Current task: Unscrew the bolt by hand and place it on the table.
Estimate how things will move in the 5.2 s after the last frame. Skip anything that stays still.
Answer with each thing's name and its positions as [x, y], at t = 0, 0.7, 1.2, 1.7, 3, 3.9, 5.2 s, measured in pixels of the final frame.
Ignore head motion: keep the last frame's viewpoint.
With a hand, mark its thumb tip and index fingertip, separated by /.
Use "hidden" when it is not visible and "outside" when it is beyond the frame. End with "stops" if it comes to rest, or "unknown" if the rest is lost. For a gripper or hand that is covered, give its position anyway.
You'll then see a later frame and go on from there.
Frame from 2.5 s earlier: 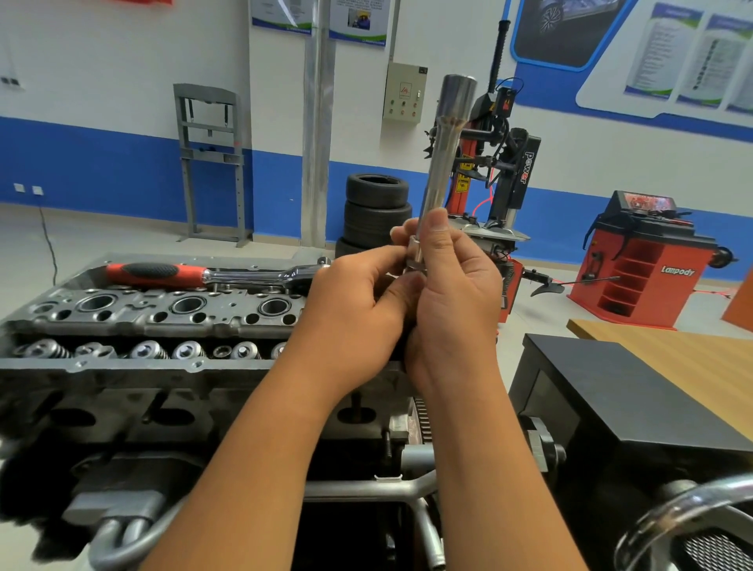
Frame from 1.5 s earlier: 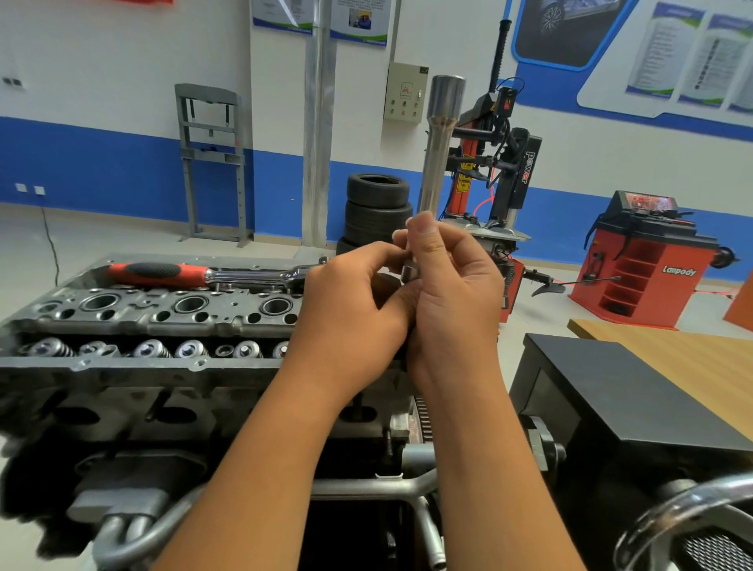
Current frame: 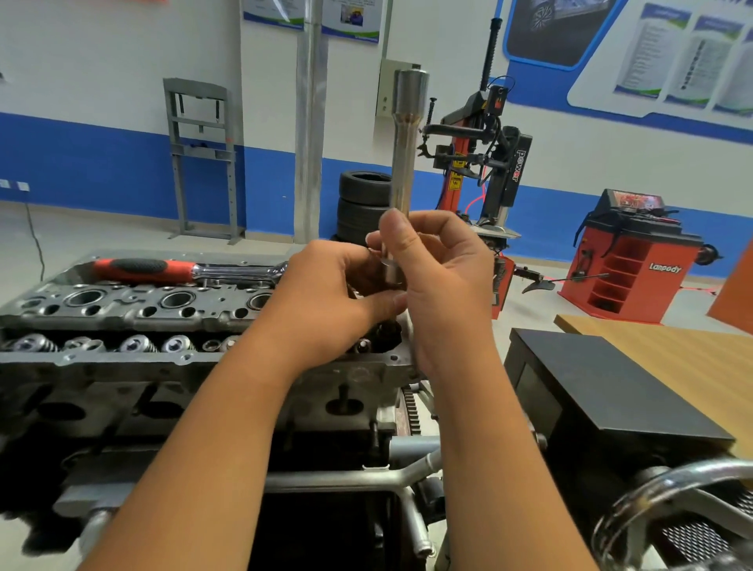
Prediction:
chrome socket extension bar with bit: [399, 206] [392, 203] [402, 202] [403, 202] [403, 198] [395, 198] [417, 199]
left hand: [405, 298]/[412, 280] [388, 301]/[410, 284] [386, 302]/[413, 280] [389, 298]/[412, 286] [398, 300]/[408, 306] [393, 252]/[407, 263] [398, 267]/[424, 256]
right hand: [385, 220]/[392, 231] [391, 201]/[384, 225] [393, 199]/[374, 227] [405, 200]/[391, 221] [401, 183]/[397, 210] [395, 189]/[377, 216] [426, 201]/[382, 234]

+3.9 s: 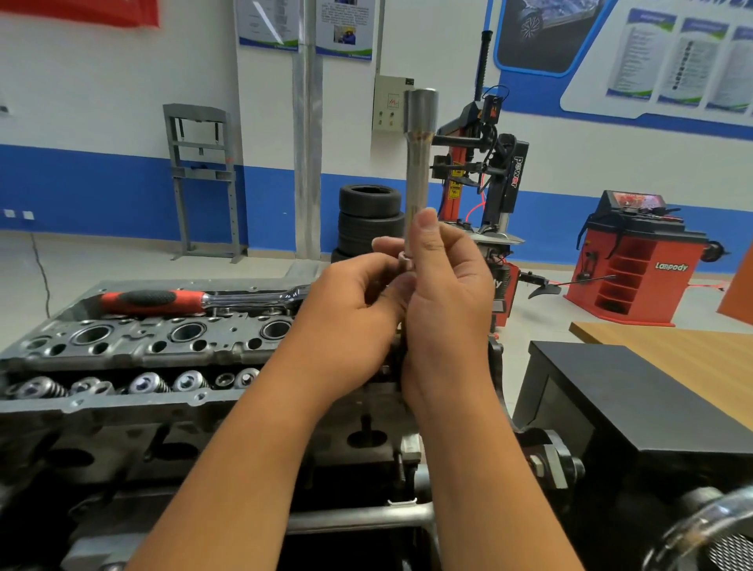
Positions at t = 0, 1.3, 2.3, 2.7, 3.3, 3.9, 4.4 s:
chrome socket extension bar with bit: [414, 218] [437, 218] [435, 214] [447, 215] [441, 220] stops
left hand: [413, 274]/[429, 285] [419, 289]/[447, 277] [435, 280]/[455, 261] [440, 281]/[455, 253] [423, 285]/[451, 265] [429, 282]/[458, 266] [433, 291]/[458, 268]
right hand: [416, 210]/[396, 237] [447, 220]/[402, 256] [432, 215]/[407, 228] [435, 207]/[423, 223] [456, 193]/[409, 224] [449, 199]/[425, 226] [453, 199]/[412, 220]

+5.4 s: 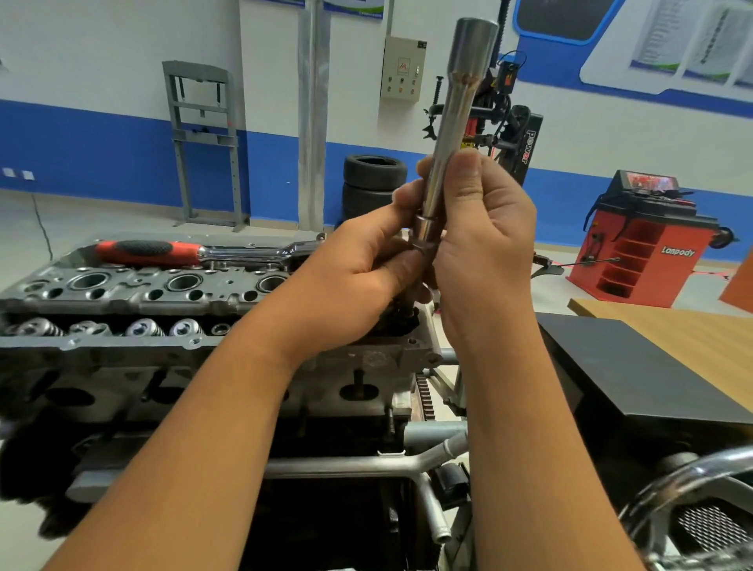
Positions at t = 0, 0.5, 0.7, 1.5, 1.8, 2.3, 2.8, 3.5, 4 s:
left hand: [425, 251]/[459, 191] [416, 243]/[442, 219] [427, 252]/[441, 218] [420, 256]/[438, 218] [411, 279]/[450, 236] [415, 282]/[447, 254] [420, 288]/[447, 272] [417, 286]/[435, 266] [413, 288]/[434, 277]
right hand: [463, 153]/[422, 173] [447, 147]/[403, 167] [425, 151]/[427, 168] [429, 163]/[420, 185] [452, 170]/[409, 190] [460, 168]/[409, 196] [451, 167]/[413, 200] [435, 160]/[428, 192] [435, 160]/[430, 192]

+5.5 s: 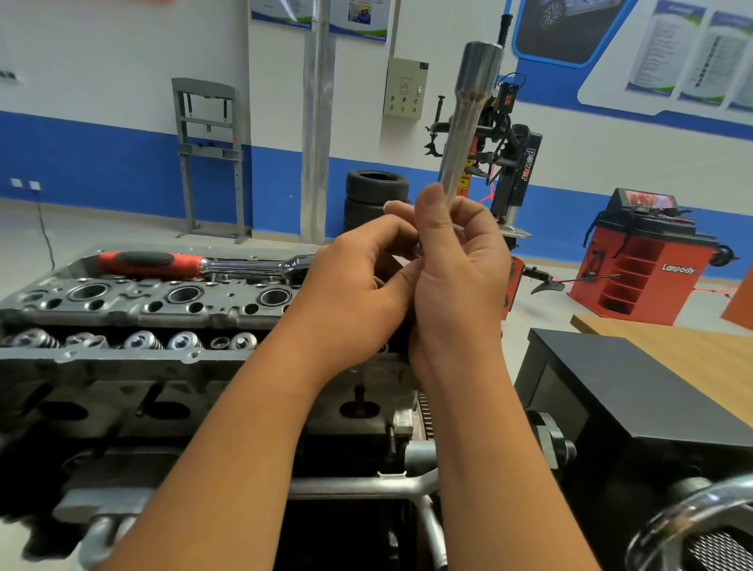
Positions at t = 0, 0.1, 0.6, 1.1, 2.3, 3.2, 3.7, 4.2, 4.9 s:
left hand: [427, 261]/[440, 250] [425, 262]/[450, 242] [427, 252]/[455, 237] [427, 251]/[461, 241] [421, 260]/[448, 240] [423, 266]/[454, 250] [423, 268]/[448, 244] [430, 293]/[455, 249] [430, 285]/[442, 257]
right hand: [427, 185]/[419, 207] [430, 190]/[417, 211] [456, 188]/[413, 213] [453, 187]/[415, 215] [445, 185]/[413, 212] [464, 183]/[411, 212] [463, 183]/[415, 210] [457, 177]/[414, 211] [443, 183]/[419, 211]

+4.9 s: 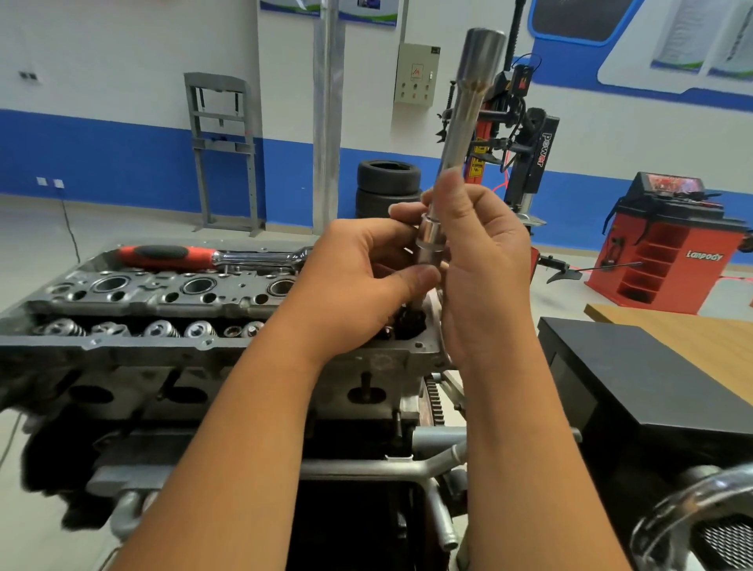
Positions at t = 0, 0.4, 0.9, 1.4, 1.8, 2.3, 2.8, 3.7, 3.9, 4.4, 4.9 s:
chrome socket extension bar with bit: [448, 177] [438, 179] [438, 173] [455, 172] [448, 174] [441, 176] [445, 176] [451, 180] [449, 181] [427, 176] [465, 121]
left hand: [433, 274]/[444, 247] [432, 294]/[442, 281] [423, 269]/[446, 247] [424, 282]/[443, 248] [427, 276]/[440, 233] [433, 278]/[441, 249] [429, 268]/[449, 246] [421, 282]/[449, 238] [426, 281]/[440, 238] [418, 294]/[421, 273] [418, 325]/[419, 295]
right hand: [443, 173]/[421, 202] [434, 166]/[412, 206] [431, 170]/[414, 198] [429, 174]/[425, 203] [434, 178]/[423, 206] [452, 179]/[416, 209] [446, 180]/[408, 209] [446, 171]/[403, 196] [434, 170]/[425, 193] [431, 165]/[404, 198] [474, 131]/[428, 160]

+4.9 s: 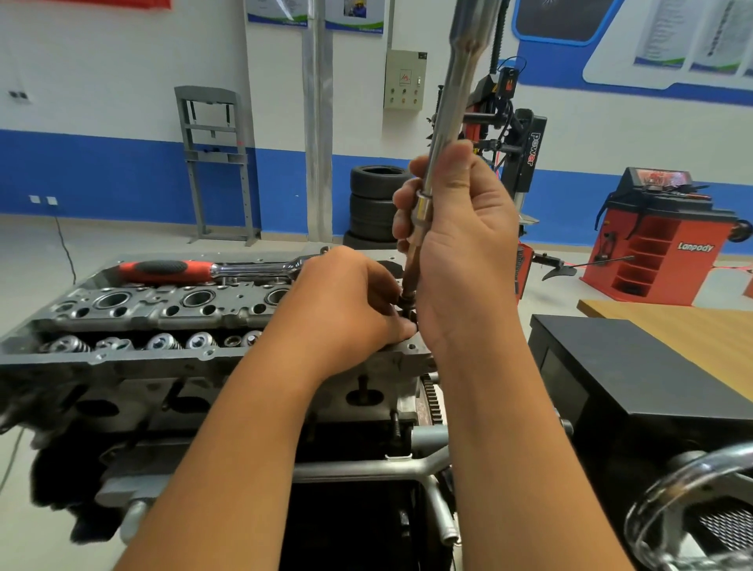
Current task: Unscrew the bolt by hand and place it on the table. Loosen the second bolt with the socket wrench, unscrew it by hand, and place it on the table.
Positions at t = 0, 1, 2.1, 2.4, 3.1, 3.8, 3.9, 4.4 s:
chrome socket extension bar with bit: [445, 135] outside outside outside outside [147, 52] [123, 87] [261, 203]
long steel cylinder head bolt: [407, 308] [480, 206] outside outside hidden hidden hidden hidden
left hand: [411, 328]/[411, 299] [478, 210]/[496, 197] outside outside outside [171, 75]/[208, 130] [151, 101]/[194, 144] [306, 216]/[304, 231]
right hand: [454, 144]/[412, 172] outside outside outside outside [270, 111]/[286, 137] [274, 225]/[288, 222] [305, 263]/[303, 259]

